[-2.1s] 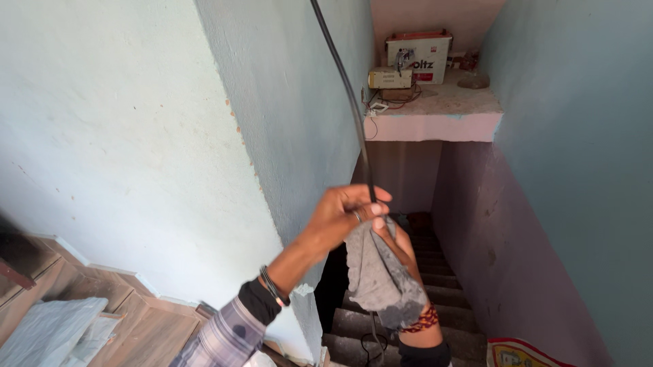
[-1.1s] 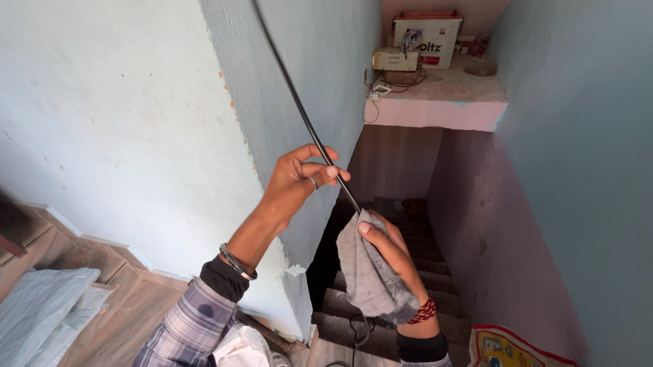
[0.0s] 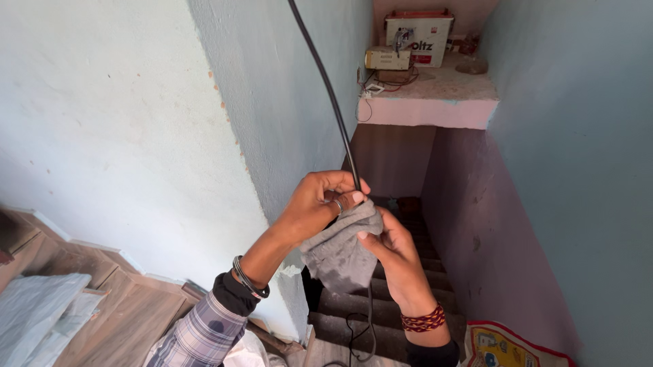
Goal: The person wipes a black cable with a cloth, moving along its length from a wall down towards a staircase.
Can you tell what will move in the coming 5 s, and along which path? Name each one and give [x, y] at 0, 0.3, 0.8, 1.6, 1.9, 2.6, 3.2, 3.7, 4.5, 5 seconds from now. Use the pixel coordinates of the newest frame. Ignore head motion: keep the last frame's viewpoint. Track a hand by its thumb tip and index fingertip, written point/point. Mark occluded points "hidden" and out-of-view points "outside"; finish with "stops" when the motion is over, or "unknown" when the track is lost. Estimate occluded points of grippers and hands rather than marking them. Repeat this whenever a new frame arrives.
black cable: [355, 178] [359, 169] [355, 168] [375, 136] [371, 160] [395, 142] [360, 181] [345, 196] [354, 200] [343, 148]
grey cloth: [342, 248] [344, 269] [345, 242] [365, 244] [360, 248] [380, 229] [365, 279] [345, 284] [347, 282] [345, 241]
left hand: [359, 197]/[367, 193] [366, 181]/[372, 183] [356, 148]/[364, 158] [382, 153]/[396, 157] [373, 124]/[375, 130] [397, 118]/[401, 111] [341, 148]/[349, 136] [353, 213]/[362, 211] [346, 171]/[356, 173] [313, 96]/[333, 85]
right hand: [362, 235]/[361, 208] [360, 230]/[360, 206] [361, 198]/[349, 207] [389, 188]/[369, 195] [380, 193]/[370, 207] [406, 175]/[388, 186] [380, 223]/[371, 230] [356, 234]/[354, 236] [361, 225]/[355, 235] [355, 185]/[350, 192]

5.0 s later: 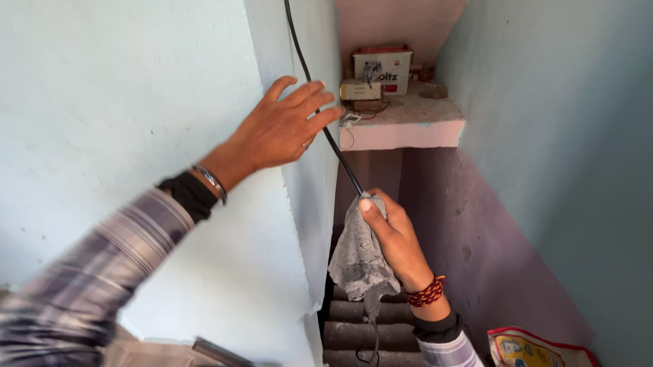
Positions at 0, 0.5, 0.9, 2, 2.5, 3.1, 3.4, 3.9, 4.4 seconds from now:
black cable: [346, 167] [343, 95] [301, 85] [289, 124] [291, 129] [291, 131] [278, 98] [296, 116] [323, 165]
grey cloth: [360, 255] [352, 186] [318, 147] [309, 206] [311, 208] [304, 214] [280, 164] [300, 187] [329, 264]
left hand: [315, 123]/[334, 111] [321, 74]/[309, 60] [302, 88]/[289, 74] [267, 72]/[244, 79] [268, 67]/[237, 76] [263, 67]/[237, 76] [265, 61]/[237, 72] [279, 69]/[257, 74] [313, 94]/[280, 102]
right hand: [364, 200]/[357, 208] [359, 129]/[353, 145] [313, 83]/[306, 101] [300, 157]/[299, 157] [302, 165]/[309, 158] [301, 172]/[310, 165] [277, 117]/[288, 110] [301, 150]/[308, 145] [335, 224]/[337, 219]

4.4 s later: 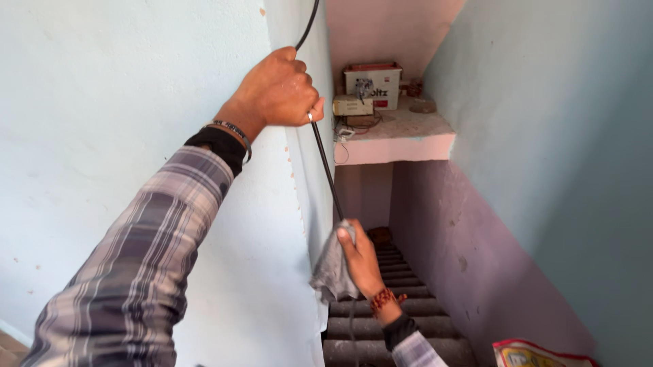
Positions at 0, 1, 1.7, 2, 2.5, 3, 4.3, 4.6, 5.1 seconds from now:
black cable: [326, 168] [352, 190] [344, 225] [348, 234] [326, 225] [366, 208] [322, 240] [229, 270] [305, 237]
grey cloth: [334, 267] [346, 271] [366, 273] [366, 262] [356, 280] [390, 270] [363, 186] [326, 227] [335, 207]
left hand: [317, 97]/[284, 106] [341, 150]/[344, 167] [317, 212]/[322, 212] [325, 226]/[329, 224] [348, 246]/[345, 232] [354, 203]/[337, 205] [296, 283]/[285, 287] [306, 257]/[300, 252] [298, 253]/[294, 251]
right hand: [339, 227]/[340, 222] [360, 221]/[350, 228] [369, 248]/[377, 233] [373, 240]/[381, 227] [354, 261]/[357, 231] [406, 246]/[395, 242] [381, 154]/[372, 156] [339, 183]/[324, 193] [358, 178]/[347, 181]

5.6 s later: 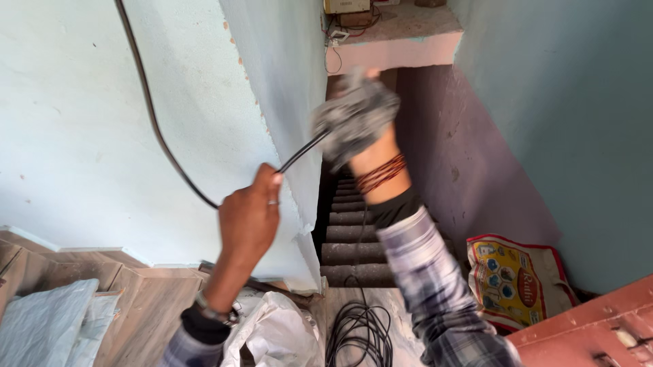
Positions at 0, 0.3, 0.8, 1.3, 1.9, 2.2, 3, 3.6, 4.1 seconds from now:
black cable: [303, 151] [291, 157] [279, 160] [207, 187] [326, 145] [242, 184] [279, 169] [257, 189] [245, 197]
grey cloth: [355, 117] [331, 128] [312, 142] [318, 140] [379, 127] [343, 144] [318, 170] [301, 208] [317, 220]
left hand: [280, 176]/[275, 180] [277, 171]/[269, 177] [277, 166]/[268, 170] [290, 158]/[279, 164] [307, 159]/[293, 165] [325, 163]/[317, 157] [266, 265]/[268, 255] [288, 203]/[289, 186] [254, 180]/[253, 178]
right hand: [383, 77]/[359, 80] [345, 85]/[331, 93] [328, 88]/[311, 109] [337, 91]/[320, 103] [396, 82]/[384, 100] [358, 97]/[348, 112] [334, 136]/[321, 140] [310, 172]/[296, 179] [302, 193]/[295, 187]

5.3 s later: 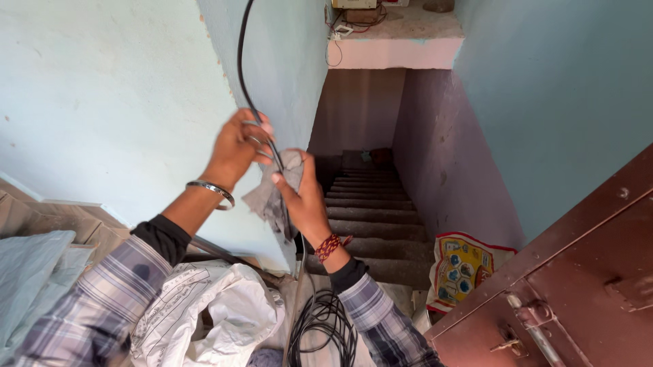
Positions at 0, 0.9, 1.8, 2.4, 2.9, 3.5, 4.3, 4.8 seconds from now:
black cable: [278, 158] [278, 104] [274, 139] [282, 170] [279, 185] [281, 134] [300, 131] [301, 176]
grey cloth: [273, 192] [294, 164] [283, 194] [296, 237] [292, 181] [305, 171] [341, 199] [329, 221]
left hand: [265, 141]/[267, 126] [294, 109]/[285, 106] [268, 117]/[259, 112] [262, 133]/[263, 119] [271, 156]/[277, 147] [287, 157]/[299, 142] [321, 141]/[315, 138] [318, 194]/[321, 179]
right hand: [274, 176]/[289, 152] [299, 144]/[312, 113] [281, 159]/[290, 145] [295, 213]/[306, 199] [309, 171]/[314, 143] [306, 168]/[326, 128] [343, 190]/[342, 160] [328, 215]/[326, 188]

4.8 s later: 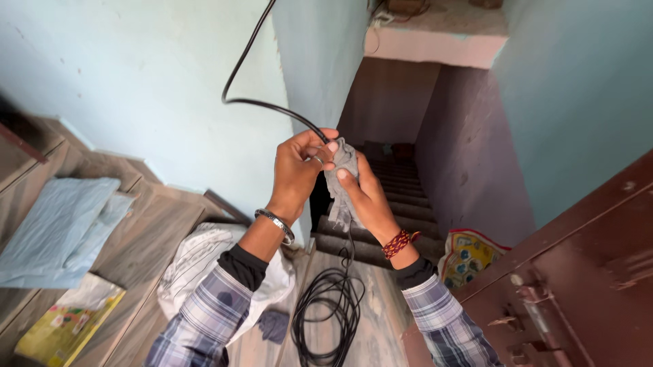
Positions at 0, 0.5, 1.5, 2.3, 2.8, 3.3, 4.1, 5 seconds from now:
black cable: [320, 135] [317, 158] [340, 321] [344, 349] outside [342, 352] [328, 347] [332, 348]
grey cloth: [342, 181] [338, 199] [343, 281] [337, 314] [330, 326] [336, 317] [338, 312] [360, 310]
left hand: [334, 152]/[338, 138] [329, 170]/[333, 170] [341, 255]/[347, 243] [328, 303]/[334, 294] [323, 312]/[327, 306] [334, 298]/[338, 293] [331, 292]/[328, 290] [330, 316]/[330, 306]
right hand: [342, 173]/[342, 150] [339, 192]/[341, 172] [348, 280]/[349, 252] [338, 311]/[339, 289] [324, 329]/[335, 308] [332, 317]/[343, 293] [337, 315]/[345, 293] [360, 313]/[364, 301]

